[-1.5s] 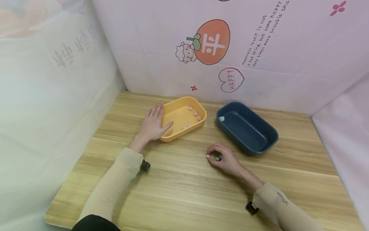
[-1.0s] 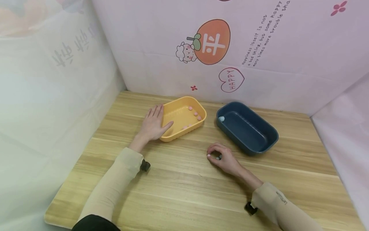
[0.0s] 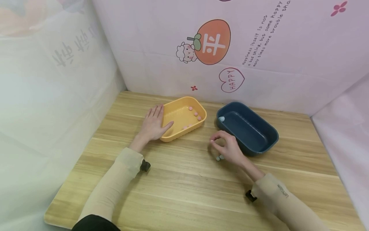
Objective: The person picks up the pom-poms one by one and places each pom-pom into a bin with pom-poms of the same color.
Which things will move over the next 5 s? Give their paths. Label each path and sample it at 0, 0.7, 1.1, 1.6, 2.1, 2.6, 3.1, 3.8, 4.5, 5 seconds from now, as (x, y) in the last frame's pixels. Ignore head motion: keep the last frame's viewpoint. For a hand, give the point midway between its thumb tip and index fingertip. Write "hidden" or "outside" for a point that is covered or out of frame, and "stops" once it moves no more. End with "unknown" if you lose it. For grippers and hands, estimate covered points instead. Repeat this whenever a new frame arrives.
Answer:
small pink pom-pom: (212, 141) (204, 125) (196, 117) (194, 114) (187, 120) stops
right hand: (214, 141) (207, 125) (200, 117) (198, 114) (199, 114) (213, 121) (244, 123) (267, 125) stops

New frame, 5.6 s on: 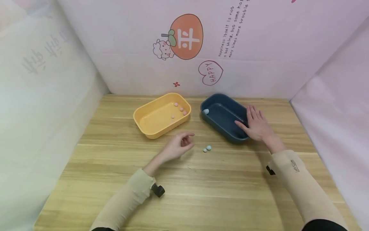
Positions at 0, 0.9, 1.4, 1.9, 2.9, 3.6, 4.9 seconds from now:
small light blue pom-pom: (205, 150) (205, 150) (205, 150) (204, 150) (201, 146) (205, 134) hidden
left hand: (198, 140) (207, 148) (209, 150) (209, 151) (207, 147) (210, 134) (224, 115)

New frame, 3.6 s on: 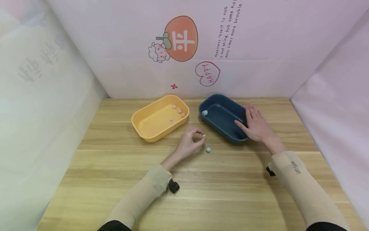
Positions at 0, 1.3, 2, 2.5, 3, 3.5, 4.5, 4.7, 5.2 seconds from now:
small light blue pom-pom: (204, 136) hidden (215, 119) stops
medium light blue pom-pom: (208, 150) (208, 150) (208, 150) (208, 150) (208, 150) (208, 149) (209, 143) (210, 142) (211, 137)
left hand: (209, 136) (222, 116) (215, 127) (211, 144) (213, 150) (214, 150) (215, 144) (215, 142) (217, 138)

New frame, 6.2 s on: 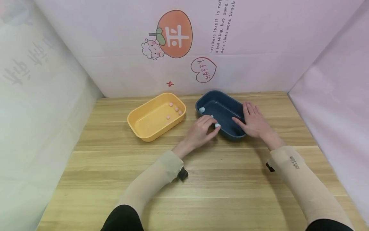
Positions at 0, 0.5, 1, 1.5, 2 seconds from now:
medium light blue pom-pom: (217, 125) (220, 119) (222, 115) (212, 120) (212, 120)
left hand: (222, 126) (225, 120) (227, 117) (225, 117) (217, 123)

